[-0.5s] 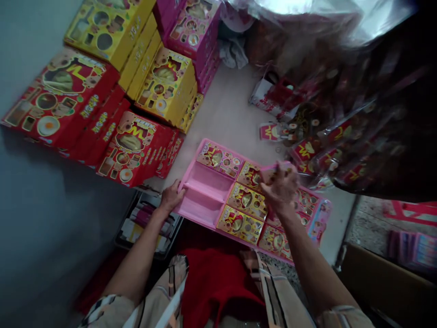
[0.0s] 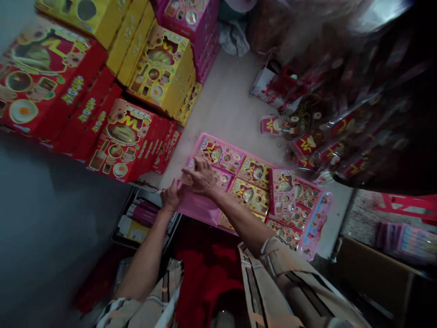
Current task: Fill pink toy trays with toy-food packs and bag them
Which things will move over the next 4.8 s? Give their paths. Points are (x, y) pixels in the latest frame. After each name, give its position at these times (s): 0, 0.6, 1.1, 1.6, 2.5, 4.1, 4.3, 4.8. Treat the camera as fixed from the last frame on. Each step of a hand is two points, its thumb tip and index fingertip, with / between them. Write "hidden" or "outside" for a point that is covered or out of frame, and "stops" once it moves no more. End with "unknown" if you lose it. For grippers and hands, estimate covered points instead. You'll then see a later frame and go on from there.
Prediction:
pink compartment tray: (252, 197) (255, 196) (260, 199) (262, 201) (268, 203) (231, 192) stops
pink toy-food box: (208, 178) (221, 182) (224, 179) stops
pink toy-food box: (283, 193) (283, 193) (294, 198) (192, 210) (219, 209) hidden hidden (249, 208)
right hand: (182, 186)/(182, 169) (185, 170)/(190, 154) (274, 179)/(297, 171) (174, 222)/(172, 201) (194, 194)/(194, 180) (277, 166)/(294, 152) (286, 139)/(296, 127) (324, 101)/(308, 108)

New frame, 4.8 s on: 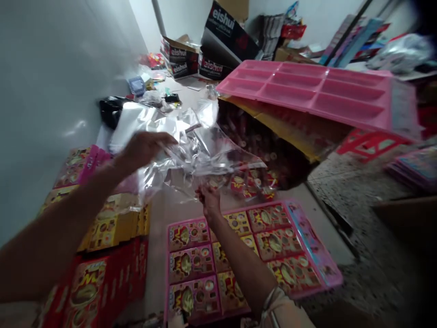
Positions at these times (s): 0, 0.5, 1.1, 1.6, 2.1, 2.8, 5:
pink compartment tray: (246, 255) (242, 266) (242, 269) (233, 272) (245, 295) (259, 311) (244, 297)
pink toy-food box: (188, 234) (193, 236) (204, 228) (196, 223) (206, 225) (208, 236) (189, 242)
pink toy-food box: (191, 263) (196, 267) (191, 255) (187, 247) (192, 245) (193, 262) (181, 275)
pink toy-food box: (194, 298) (213, 314) (198, 298) (195, 286) (194, 282) hidden (184, 319)
clear plastic bag: (198, 159) (221, 199) (305, 235) (252, 224) (298, 236) (303, 234) (250, 270)
left hand: (165, 138)/(174, 142) (211, 229)/(229, 233) (280, 232)/(285, 227) (270, 269)/(270, 269) (306, 203)/(304, 197) (385, 280)/(385, 274) (153, 241)/(160, 239)
right hand: (201, 186)/(202, 188) (246, 229)/(249, 227) (350, 321)/(356, 324) (293, 314)/(322, 309) outside outside outside/(301, 319)

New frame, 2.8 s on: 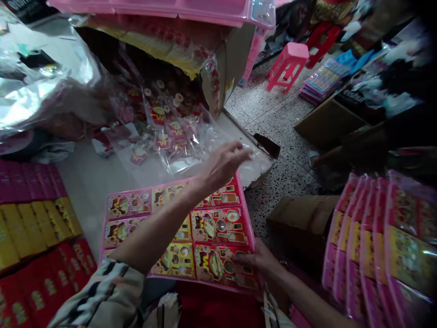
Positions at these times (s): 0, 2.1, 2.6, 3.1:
pink compartment tray: (178, 232) (196, 232) (188, 239) (184, 225)
pink toy-food box: (130, 203) (136, 220) (124, 229) (125, 223)
pink toy-food box: (123, 232) (141, 251) (133, 263) (125, 254)
pink toy-food box: hidden (143, 277) (146, 283) (131, 273)
clear plastic bag: (195, 155) (190, 210) (184, 223) (185, 217)
left hand: (245, 157)/(249, 154) (68, 239)/(76, 234) unknown
right hand: (234, 259)/(225, 239) (246, 227)/(239, 221) (251, 226)/(240, 218) (244, 224)/(236, 210)

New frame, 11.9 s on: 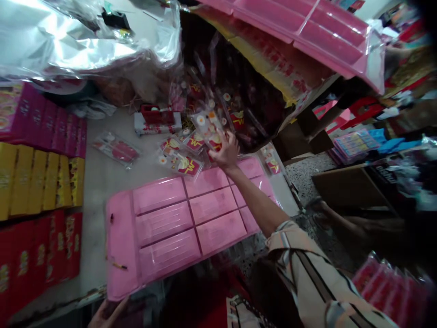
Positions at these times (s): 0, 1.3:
left hand: (127, 295)/(127, 290) outside
right hand: (209, 147)/(218, 128) outside

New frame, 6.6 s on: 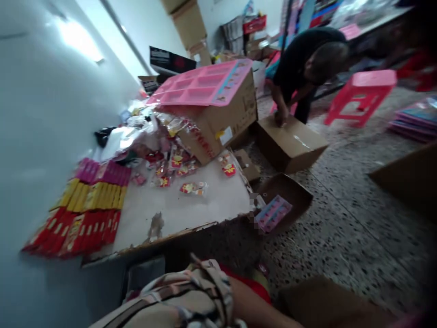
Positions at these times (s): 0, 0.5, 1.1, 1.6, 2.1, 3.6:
clear toy-food packet with red card: (227, 166) (227, 166) (191, 187) (171, 161) (169, 140) (169, 140)
clear toy-food packet with red card: (193, 189) (186, 184) (154, 190) (131, 158) (146, 164) (145, 180)
clear toy-food packet with red card: hidden hidden (201, 175) (201, 175) (201, 175) (184, 194)

